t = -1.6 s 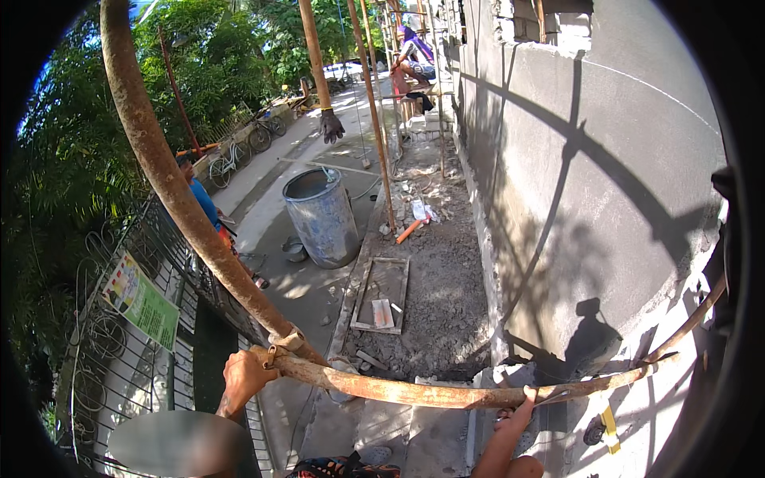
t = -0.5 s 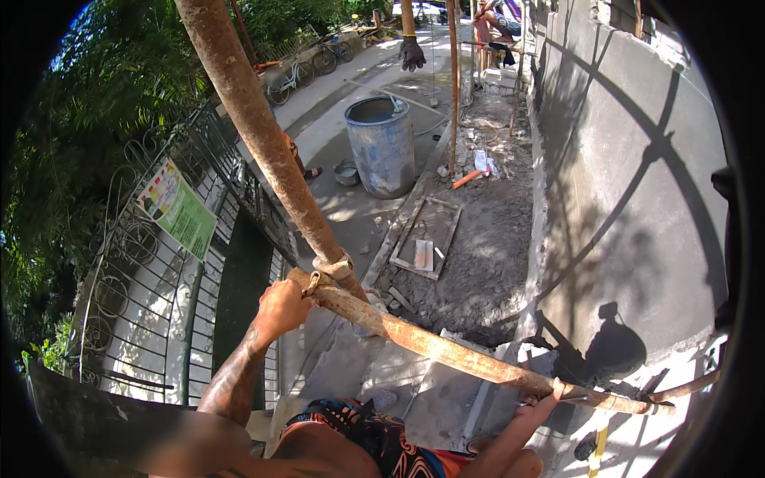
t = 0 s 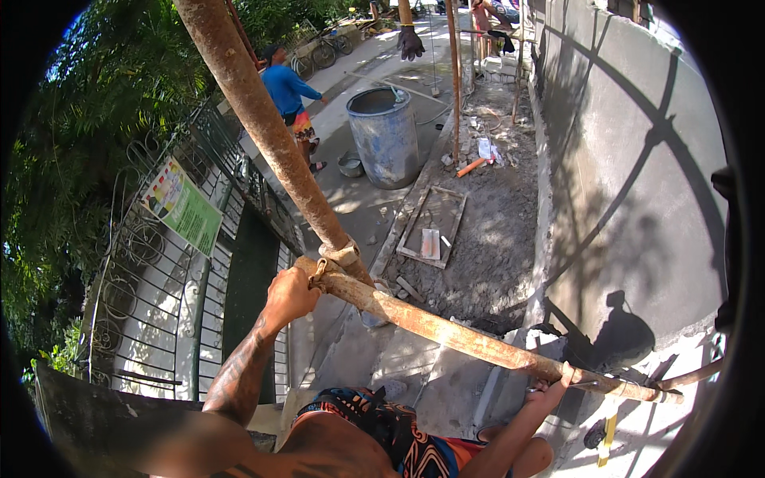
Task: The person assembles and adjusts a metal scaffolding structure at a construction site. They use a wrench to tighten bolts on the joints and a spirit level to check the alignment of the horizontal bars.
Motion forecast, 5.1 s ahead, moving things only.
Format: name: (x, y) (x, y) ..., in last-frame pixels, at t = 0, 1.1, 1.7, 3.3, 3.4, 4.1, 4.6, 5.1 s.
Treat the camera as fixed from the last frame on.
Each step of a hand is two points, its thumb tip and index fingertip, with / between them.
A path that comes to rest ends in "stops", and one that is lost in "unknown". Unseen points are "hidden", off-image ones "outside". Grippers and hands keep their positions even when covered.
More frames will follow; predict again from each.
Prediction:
left hand: (321, 293)/(304, 296) (318, 294)/(299, 288) (319, 293)/(301, 293) (318, 289)/(300, 282) (318, 292)/(301, 285) (317, 290)/(300, 290) (318, 288)/(299, 281) (312, 288)/(297, 284)

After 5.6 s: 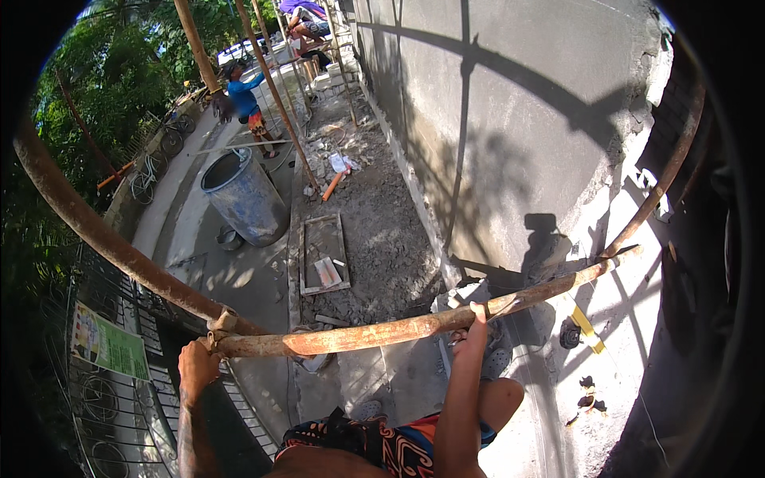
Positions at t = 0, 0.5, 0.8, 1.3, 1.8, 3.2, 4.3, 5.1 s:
silver combination wrench: (495, 313) (495, 317) (495, 316) (496, 317) hidden (461, 381) (540, 448) outside
left hand: (221, 361)/(210, 363) (221, 362)/(208, 368) (220, 361)/(206, 364) (217, 361)/(212, 371) (223, 359)/(216, 367) (233, 346)/(219, 347) (594, 369)/(594, 371) (570, 401)/(564, 390)
right hand: (474, 303)/(467, 312) (477, 304)/(468, 312) (477, 305)/(469, 311) (477, 305)/(468, 311) (475, 305)/(463, 307) (465, 376)/(441, 375) (527, 457)/(514, 450) outside/(508, 477)

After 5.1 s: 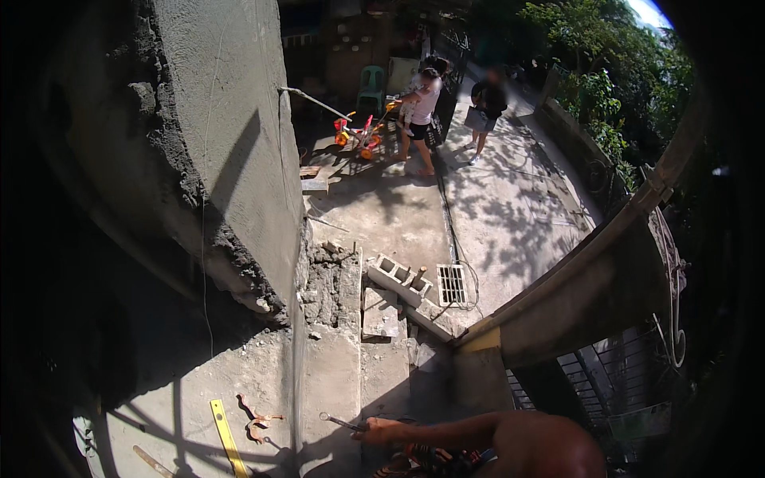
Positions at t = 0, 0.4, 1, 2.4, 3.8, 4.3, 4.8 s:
silver combination wrench: (348, 424) (401, 417) (488, 421) outside (476, 390) (487, 388) (485, 393)
left hand: outside (324, 469)/(308, 470) unknown
right hand: (352, 437)/(363, 434) (400, 431)/(408, 437) (480, 429)/(483, 435) outside (475, 401)/(478, 407) (484, 400)/(488, 405) (484, 408)/(491, 412)

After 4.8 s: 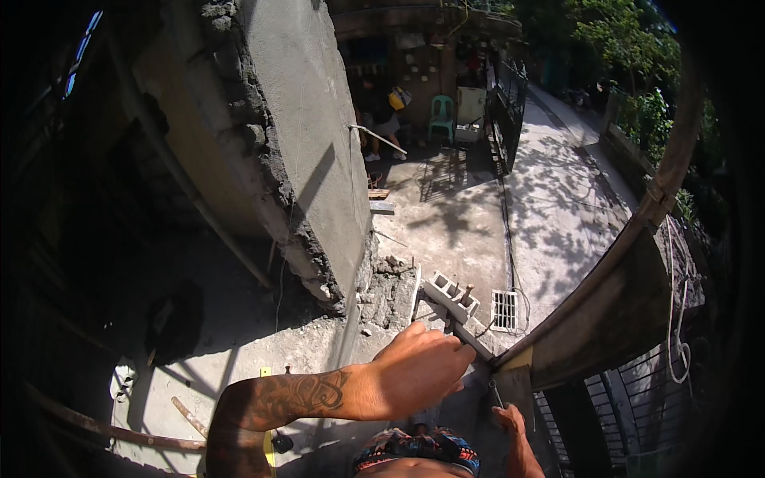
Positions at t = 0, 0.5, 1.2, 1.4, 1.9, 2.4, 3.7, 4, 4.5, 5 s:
silver combination wrench: (497, 396) (497, 413) (504, 405) (502, 390) (457, 359) (411, 353) hidden (298, 378) (307, 393) (250, 426)
rusty scaffold swivel clamp: (299, 388) (299, 388) (299, 388) (299, 388) (299, 388) (299, 388) (299, 388) (294, 392) (269, 422) (184, 440)
left hand: (456, 388)/(458, 364) (547, 417)/(556, 396) (404, 345)/(377, 336) (316, 334)/(305, 330) outside outside (372, 447)/(389, 454) (376, 445)/(391, 453) (309, 423)/(301, 435) (230, 460)/(241, 455)
right hand: (494, 409)/(501, 416) (559, 434)/(564, 443) (499, 409)/(503, 418) (498, 396)/(503, 400) (460, 369)/(468, 370) (419, 362)/(426, 357) (314, 400)/(320, 388) (320, 386)/(329, 376) (321, 399)/(328, 401) (255, 445)/(266, 444)

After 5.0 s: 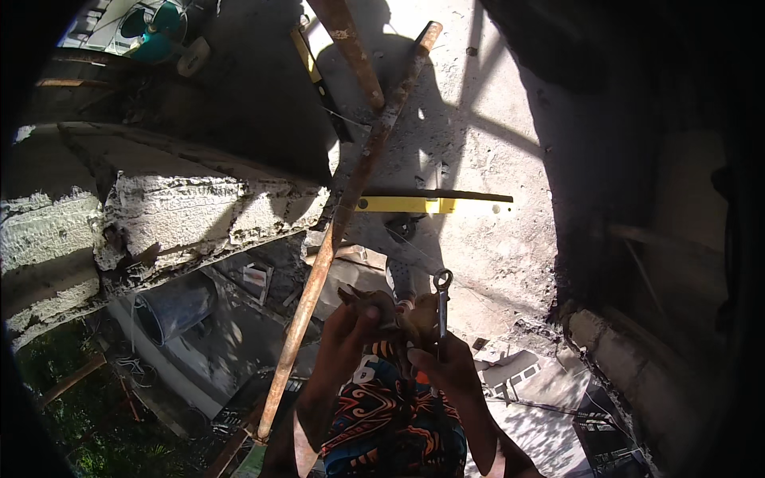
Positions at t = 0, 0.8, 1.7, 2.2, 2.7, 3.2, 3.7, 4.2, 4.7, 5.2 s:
silver combination wrench: (442, 318) (371, 358) (472, 30) (452, 43) (467, 26) (372, 30) (376, 43) (380, 43) (389, 40) (391, 40)
rusty scaffold swivel clamp: (397, 315) (223, 401) outside outside outside outside outside outside outside outside
left hand: (369, 310)/(385, 315) (251, 375)/(257, 373) (404, 42)/(414, 43) (419, 65)/(428, 78) (418, 54)/(421, 62) (309, 64)/(316, 66) (284, 42)/(291, 36) (316, 10)/(323, 16) (301, 46)/(315, 49) (308, 48)/(317, 54)
right hand: (409, 357)/(410, 347) (300, 428)/(309, 374) (464, 38)/(455, 55) (428, 54)/(433, 67) (441, 29)/(442, 40) (353, 41)/(364, 50) (345, 49)/(357, 55) (347, 50)/(358, 55) (355, 48)/(364, 54) (358, 49)/(367, 52)

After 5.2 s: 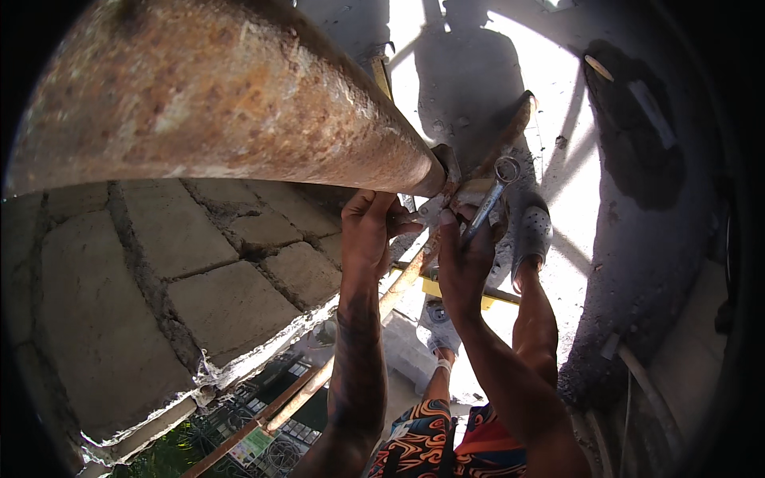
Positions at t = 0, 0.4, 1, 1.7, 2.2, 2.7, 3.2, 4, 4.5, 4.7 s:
silver combination wrench: (484, 208) (483, 206) (482, 205) (479, 207) (467, 219) (489, 248) (606, 161) (454, 162) (438, 139) (435, 137)
rusty scaffold swivel clamp: (447, 198) (447, 197) (452, 197) (452, 196) (450, 201) (446, 203) (446, 212) (440, 215) (438, 215) (449, 211)
left hand: (390, 183)/(399, 190) (395, 189)/(395, 183) (386, 212)/(391, 178) (382, 206)/(386, 181) (378, 190)/(383, 160) (378, 186)/(381, 165) (370, 204)/(382, 181) (379, 174)/(390, 153) (368, 185)/(374, 176) (377, 181)/(386, 179)
right hand: (445, 217)/(455, 208) (443, 217)/(450, 208) (443, 217)/(448, 208) (442, 216)/(449, 206) (428, 231)/(443, 210) (451, 268)/(451, 247) (587, 149)/(584, 130) (446, 195)/(453, 192) (444, 173)/(449, 187) (445, 169)/(451, 179)

